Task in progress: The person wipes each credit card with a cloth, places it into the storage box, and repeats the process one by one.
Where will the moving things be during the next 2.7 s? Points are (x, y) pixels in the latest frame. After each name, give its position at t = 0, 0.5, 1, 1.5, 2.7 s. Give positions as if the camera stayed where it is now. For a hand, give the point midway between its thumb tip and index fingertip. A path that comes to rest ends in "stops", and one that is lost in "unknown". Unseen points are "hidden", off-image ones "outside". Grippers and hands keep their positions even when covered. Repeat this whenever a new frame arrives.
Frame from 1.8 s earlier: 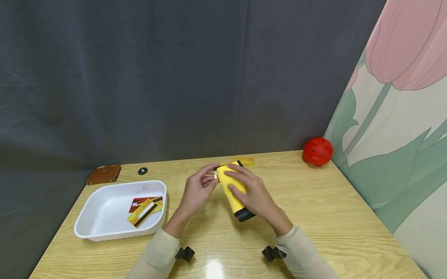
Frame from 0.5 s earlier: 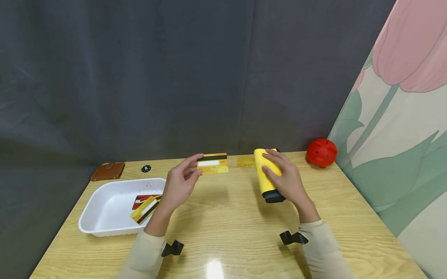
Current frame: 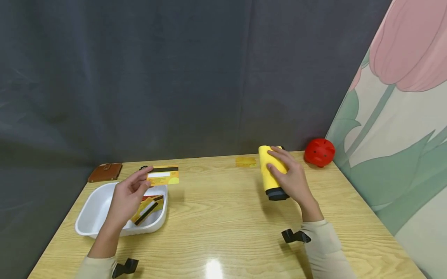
yellow cloth with dark edge: (273, 173) (276, 172) (276, 173) (276, 173) (291, 167)
yellow credit card: (163, 176) (147, 196) (152, 198) (152, 196) (152, 203)
left hand: (157, 174) (141, 190) (150, 192) (148, 192) (159, 184)
right hand: (273, 159) (275, 158) (275, 158) (275, 159) (291, 153)

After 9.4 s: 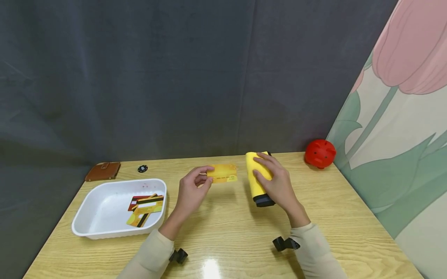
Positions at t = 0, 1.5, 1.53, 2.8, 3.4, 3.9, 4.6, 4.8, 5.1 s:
yellow cloth with dark edge: (260, 179) (265, 177) (265, 177) (260, 180) (245, 188) (234, 194) (252, 186) (260, 181) hidden
right hand: (258, 166) (264, 164) (264, 164) (258, 166) (240, 176) (230, 185) (247, 172) (257, 168) unknown

